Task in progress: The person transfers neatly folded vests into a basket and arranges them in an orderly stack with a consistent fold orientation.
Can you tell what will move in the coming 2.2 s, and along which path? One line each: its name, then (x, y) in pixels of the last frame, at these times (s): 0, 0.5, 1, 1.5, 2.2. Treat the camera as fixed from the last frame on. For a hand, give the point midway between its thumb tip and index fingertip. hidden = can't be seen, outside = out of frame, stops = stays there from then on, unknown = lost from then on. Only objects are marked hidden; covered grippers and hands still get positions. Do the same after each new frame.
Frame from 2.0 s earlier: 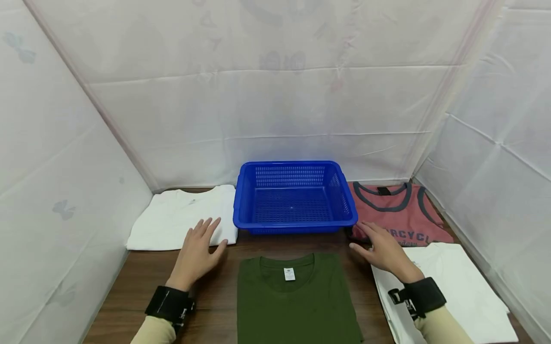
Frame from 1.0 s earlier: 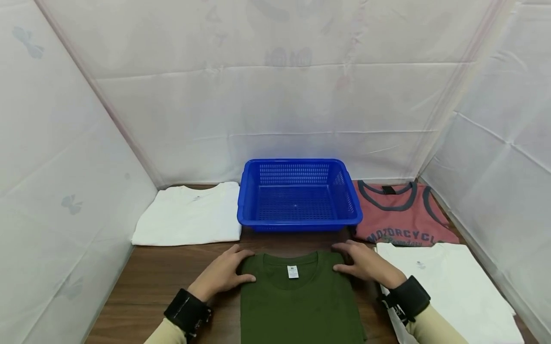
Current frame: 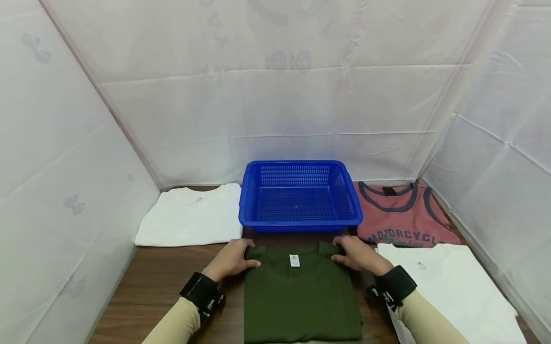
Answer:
folded olive green T-shirt: (301, 293) (302, 283) (301, 283) (301, 278) (298, 255)
left hand: (251, 259) (252, 253) (249, 250) (239, 242) (236, 224)
right hand: (326, 257) (327, 246) (332, 247) (343, 240) (344, 225)

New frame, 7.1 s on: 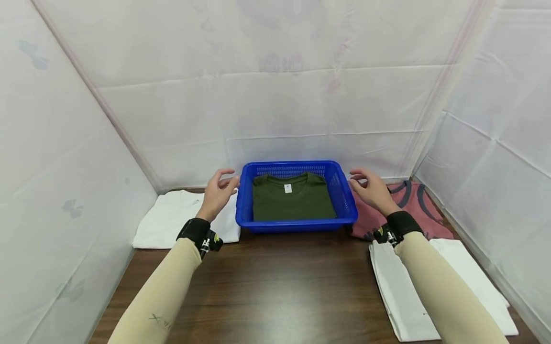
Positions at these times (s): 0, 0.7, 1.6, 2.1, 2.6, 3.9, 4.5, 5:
folded white T-shirt: (183, 218) (183, 218) (190, 217) (188, 221) (186, 232) (187, 275) (195, 278) (196, 277)
left hand: (230, 174) (206, 190) (206, 211) (206, 217) (205, 227) (209, 269) (162, 242) (158, 250)
right hand: (344, 177) (367, 197) (365, 208) (363, 211) (358, 213) (354, 217) (357, 218) (357, 220)

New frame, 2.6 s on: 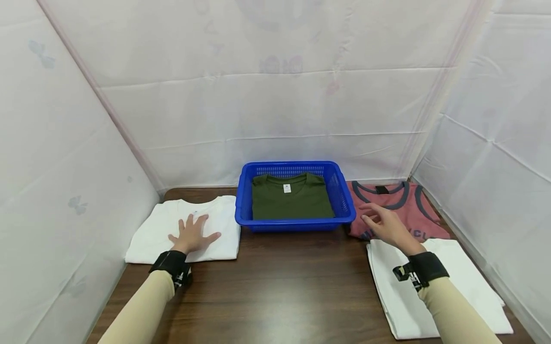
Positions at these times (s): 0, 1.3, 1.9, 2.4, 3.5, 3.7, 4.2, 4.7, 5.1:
folded white T-shirt: (186, 230) (187, 272) (195, 275) (196, 275) (226, 282) (235, 284) (257, 286) (280, 285) (295, 283)
left hand: (205, 226) (209, 267) (163, 240) (159, 247) (185, 255) (193, 256) (211, 258) (233, 257) (246, 255)
right hand: (355, 213) (351, 216) (355, 218) (355, 220) (341, 237) (339, 239) (335, 244) (334, 246) (335, 241)

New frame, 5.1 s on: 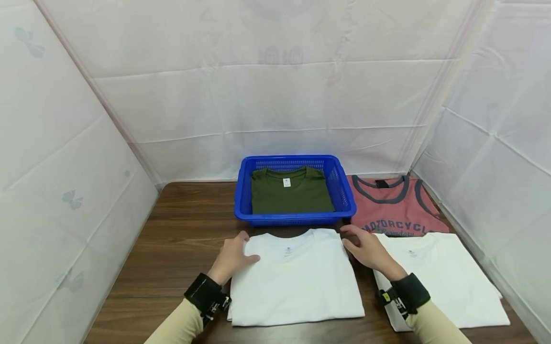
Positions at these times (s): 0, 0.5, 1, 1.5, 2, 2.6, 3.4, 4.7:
folded white T-shirt: (295, 277) (305, 277) (304, 277) (305, 277) (304, 277) (303, 276) (302, 272) (302, 261)
right hand: (335, 236) (336, 236) (331, 234) (332, 240) (333, 247) (331, 246) (332, 242) (345, 236)

